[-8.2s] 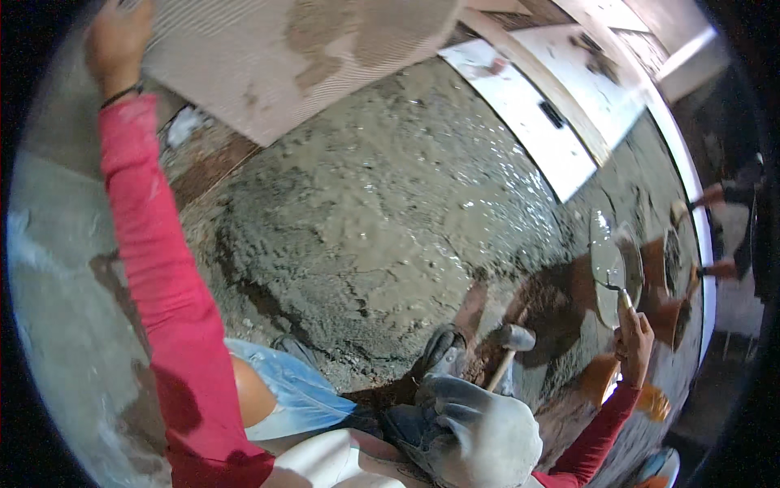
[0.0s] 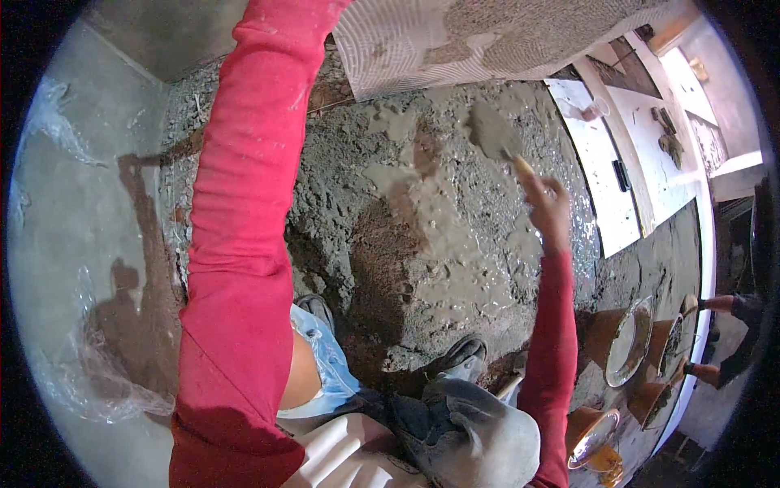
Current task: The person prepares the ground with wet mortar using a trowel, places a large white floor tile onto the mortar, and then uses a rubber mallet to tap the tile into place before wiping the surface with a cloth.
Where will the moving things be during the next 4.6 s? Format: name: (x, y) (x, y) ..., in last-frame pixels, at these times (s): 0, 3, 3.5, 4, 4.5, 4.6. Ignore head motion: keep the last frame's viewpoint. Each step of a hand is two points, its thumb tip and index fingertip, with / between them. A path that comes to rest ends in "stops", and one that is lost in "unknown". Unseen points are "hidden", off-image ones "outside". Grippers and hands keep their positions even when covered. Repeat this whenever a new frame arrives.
large white marble-look floor tile: (475, 37) hidden hidden hidden (529, 43) (547, 67)
wooden-handled trowel: (503, 146) (624, 377) (556, 330) (632, 378) (623, 370) (621, 369)
right hand: (539, 176)/(542, 183) (616, 405)/(611, 401) (563, 367)/(565, 368) (619, 401)/(627, 397) (610, 394)/(615, 401) (608, 393)/(613, 399)

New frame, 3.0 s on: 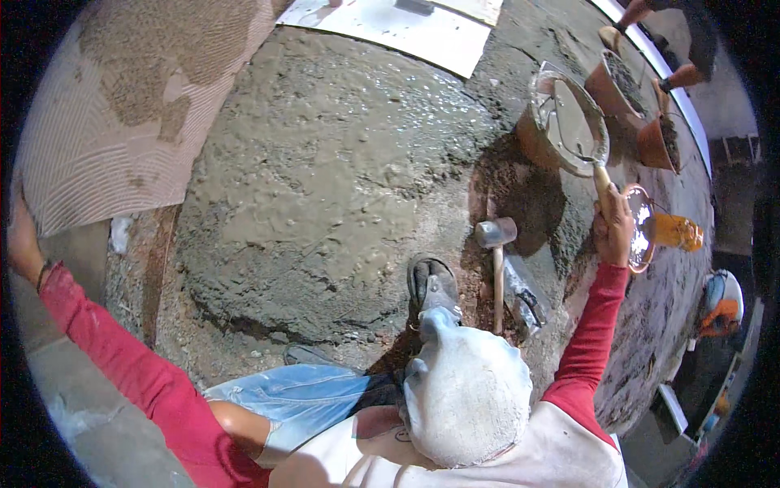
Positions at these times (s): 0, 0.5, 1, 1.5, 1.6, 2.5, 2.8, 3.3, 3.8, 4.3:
large white marble-look floor tile: hidden hidden hidden (140, 108) (152, 107) (319, 131) (318, 141) (323, 140) (329, 145) (321, 148)
wooden-handled trowel: (587, 156) (459, 195) (593, 151) (579, 151) (577, 152) (580, 159) stops
right hand: (609, 187)/(602, 187) (500, 217)/(508, 214) (606, 183)/(610, 172) (591, 185)/(604, 185) (588, 185)/(601, 184) (432, 142)/(413, 172) (418, 164)/(422, 186) (418, 172)/(420, 187) (429, 164)/(430, 180) (428, 167)/(432, 184)

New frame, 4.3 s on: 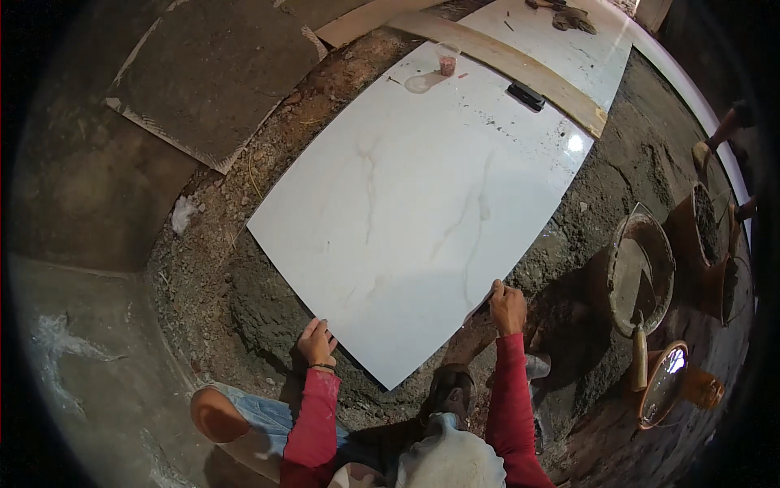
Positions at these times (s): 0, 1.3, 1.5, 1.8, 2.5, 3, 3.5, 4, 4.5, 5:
large white marble-look floor tile: (402, 226) (422, 220) (413, 215) (418, 194) (402, 196) (402, 209) (412, 215) (408, 217) (406, 213) (409, 226)
small red tile spacer: (463, 74) (463, 74) (463, 74) (463, 74) (463, 79) (504, 118) (547, 183) (545, 186) (542, 182) (550, 185)
left hand: (322, 319)/(317, 318) (316, 317)/(310, 315) (318, 319)/(312, 318) (317, 331)/(311, 330) (322, 338)/(313, 337) (321, 333)/(312, 332) (315, 329)/(307, 326) (314, 328)/(307, 327) (318, 325)/(310, 322) (325, 320)/(318, 320)
right hand: (497, 281)/(496, 295) (489, 268)/(499, 281) (471, 198)/(487, 188) (463, 178)/(495, 155) (463, 82)/(464, 81) (511, 121)/(510, 118) (554, 186)/(552, 178) (551, 192)/(549, 186) (547, 188)/(548, 184) (558, 438)/(564, 437)

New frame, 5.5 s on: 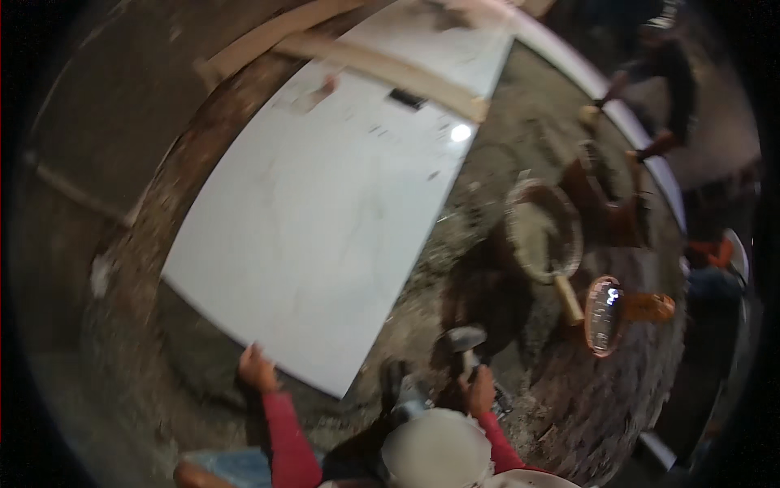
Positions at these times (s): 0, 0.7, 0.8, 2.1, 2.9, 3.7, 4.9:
rubber mallet with wooden handle: (467, 346) (376, 241) (369, 232) (390, 206) (408, 205) (382, 188) (399, 200)
left hand: (263, 344)/(264, 344) (328, 306)/(301, 281) (346, 306)/(317, 275) (372, 298)/(345, 254) (375, 291)/(346, 242) (360, 278)/(331, 237) (273, 317)/(233, 315)
right hand: (466, 378)/(484, 374) (389, 280)/(395, 260) (381, 270)/(386, 248) (392, 244)/(403, 246) (403, 242)/(416, 247) (390, 220)/(400, 223) (403, 241)/(416, 244)

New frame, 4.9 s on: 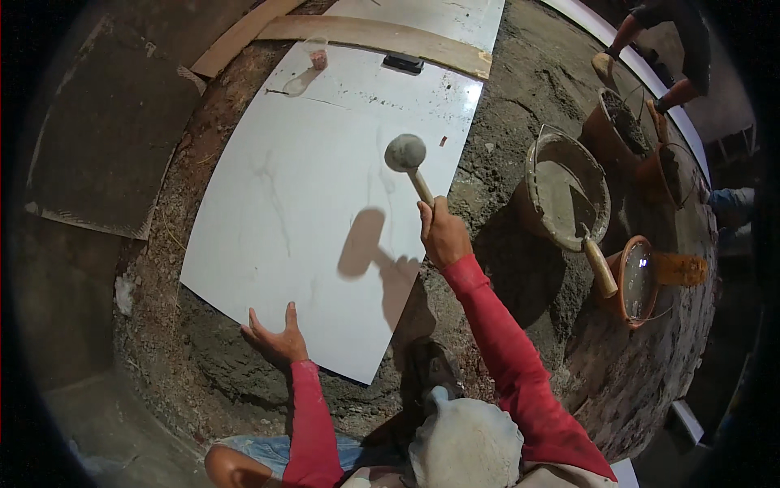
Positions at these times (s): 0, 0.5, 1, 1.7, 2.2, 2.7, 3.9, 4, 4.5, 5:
rubber mallet with wooden handle: (409, 161) (413, 157) (419, 150) (448, 180) (436, 211) (448, 213) (434, 230) (441, 240) (436, 228) (453, 206)
left hand: (291, 304)/(249, 307) (293, 306)/(251, 308) (395, 239)/(374, 203) (395, 161)/(388, 132) (396, 175)/(387, 144) (391, 165)/(386, 137) (391, 162)/(385, 135) unknown
right hand: (420, 207)/(435, 208) (421, 204)/(437, 205) (427, 197)/(441, 198) (449, 213)/(457, 209) (435, 225)/(443, 228) (441, 224)/(447, 228) (437, 252)/(444, 251) (440, 250)/(445, 246) (440, 254)/(444, 252) (450, 221)/(454, 237)

